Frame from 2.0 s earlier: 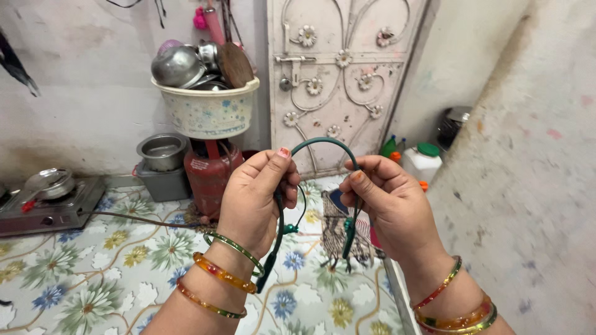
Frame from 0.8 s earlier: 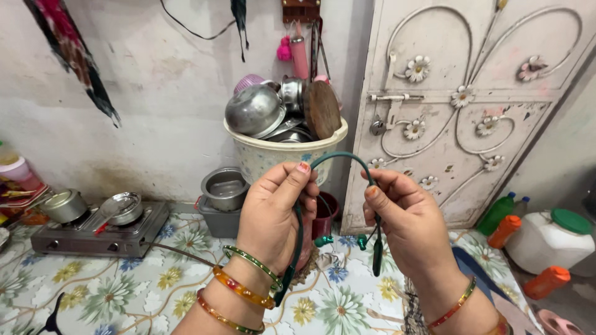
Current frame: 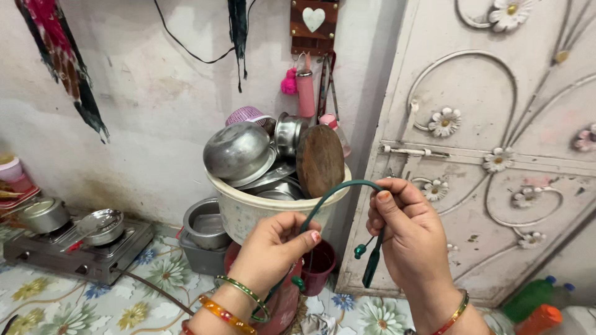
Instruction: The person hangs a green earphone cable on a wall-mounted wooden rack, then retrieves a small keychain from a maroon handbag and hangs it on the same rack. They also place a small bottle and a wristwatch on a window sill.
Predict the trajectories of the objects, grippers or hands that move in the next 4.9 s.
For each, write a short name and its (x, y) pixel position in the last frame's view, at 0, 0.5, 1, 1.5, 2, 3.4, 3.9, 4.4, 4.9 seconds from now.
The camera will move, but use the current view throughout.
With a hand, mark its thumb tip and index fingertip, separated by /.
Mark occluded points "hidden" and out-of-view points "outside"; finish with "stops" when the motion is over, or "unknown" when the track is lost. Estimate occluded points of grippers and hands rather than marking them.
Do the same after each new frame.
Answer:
green neckband earphones: (346, 183) (322, 134) (284, 96) (295, 66) (326, 41) (328, 1) outside outside outside
left hand: (316, 235)/(320, 231) (297, 164)/(303, 163) (266, 114)/(276, 117) (285, 89)/(290, 88) (331, 66)/(324, 65) (299, 31)/(305, 26) outside outside outside
right hand: (386, 192)/(378, 186) (356, 161)/(354, 156) (309, 133)/(310, 129) (319, 97)/(322, 93) (338, 70)/(338, 67) (348, 7)/(344, 7) outside outside outside

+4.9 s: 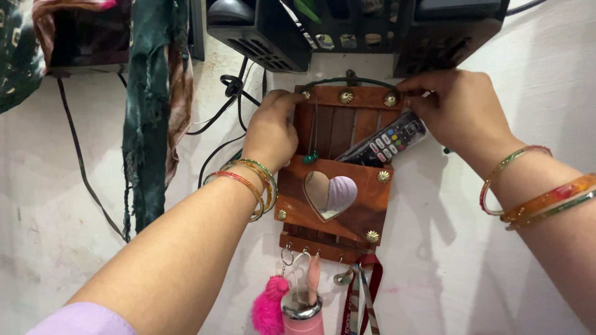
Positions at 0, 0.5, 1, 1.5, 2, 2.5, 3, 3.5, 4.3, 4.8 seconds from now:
left hand: (284, 123)/(300, 98) (283, 108)/(291, 86) (296, 131)/(283, 93) (377, 155)/(366, 145) (371, 155)/(368, 142) (365, 159)/(361, 144) (331, 179)/(328, 129) (339, 225)/(331, 139) unknown
right hand: (410, 99)/(402, 83) (401, 95)/(395, 81) (409, 107)/(400, 90) (409, 104)/(399, 93) (413, 102)/(411, 90) (424, 121)/(415, 111) (373, 205)/(360, 163) (385, 241)/(386, 178) unknown

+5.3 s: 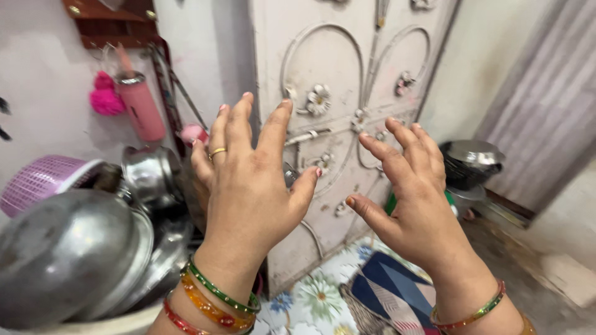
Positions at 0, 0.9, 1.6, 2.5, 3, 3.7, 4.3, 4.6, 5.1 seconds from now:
left hand: (312, 175)/(284, 108) outside/(554, 229) outside unknown
right hand: (350, 203)/(362, 140) outside unknown

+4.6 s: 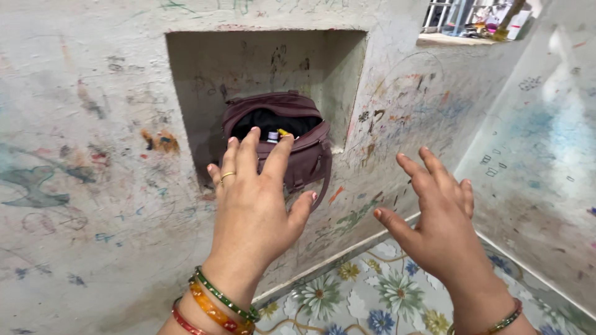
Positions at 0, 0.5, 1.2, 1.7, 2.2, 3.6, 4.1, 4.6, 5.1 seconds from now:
purple and yellow doll keychain: (284, 133) (284, 133) (284, 133) (284, 133) (284, 133) (289, 138) (298, 125) (291, 120) (269, 136)
left hand: (308, 197)/(287, 136) (335, 173)/(313, 123) (294, 124)/(272, 75) (258, 121)/(238, 75) (268, 126)/(251, 86) (278, 145)/(255, 119) (277, 145)/(254, 117) (283, 121)/(272, 116) (263, 139)/(262, 140)
right hand: (378, 212)/(401, 158) (383, 187)/(395, 142) (336, 152)/(343, 113) (293, 138)/(299, 100) (289, 129)/(292, 99) (285, 146)/(285, 136) (301, 116)/(304, 113) (295, 110)/(294, 108) (266, 123)/(263, 121)

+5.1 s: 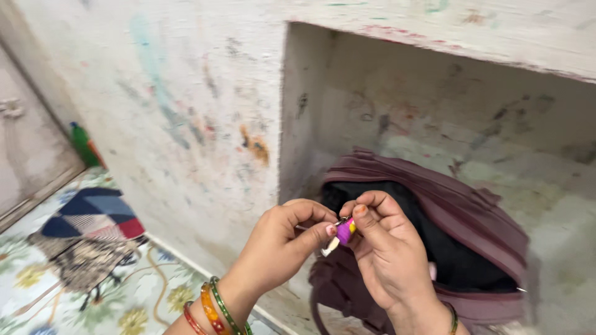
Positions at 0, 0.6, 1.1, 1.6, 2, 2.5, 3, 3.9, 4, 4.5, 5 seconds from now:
purple and yellow doll keychain: (344, 232) outside outside hidden hidden outside outside hidden hidden outside outside
left hand: (331, 228)/(334, 226) (16, 285)/(59, 285) outside unknown
right hand: (362, 208)/(361, 201) (95, 297)/(100, 280) outside unknown

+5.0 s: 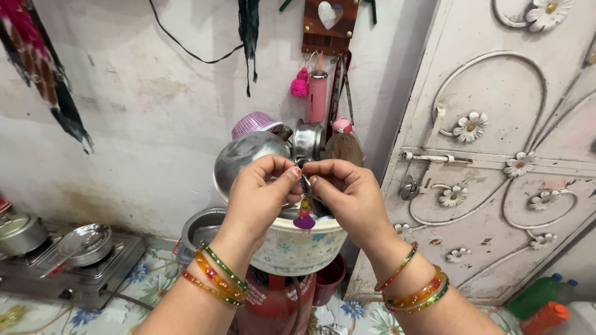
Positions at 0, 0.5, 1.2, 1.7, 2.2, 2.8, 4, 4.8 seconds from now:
purple and yellow doll keychain: (304, 210) (276, 153) (285, 130) (329, 106) (334, 91) (333, 67) hidden hidden
left hand: (297, 168)/(300, 173) (273, 121)/(276, 124) (289, 106)/(291, 108) (331, 88)/(331, 89) (336, 78)/(336, 74) (340, 79)/(328, 58) (350, 108)/(345, 90) (350, 155)/(353, 141)
right hand: (313, 180)/(305, 169) (285, 127)/(277, 117) (296, 106)/(292, 100) (339, 85)/(336, 80) (342, 73)/(339, 69) (339, 56)/(336, 51) (359, 116)/(360, 110) (355, 170)/(361, 162)

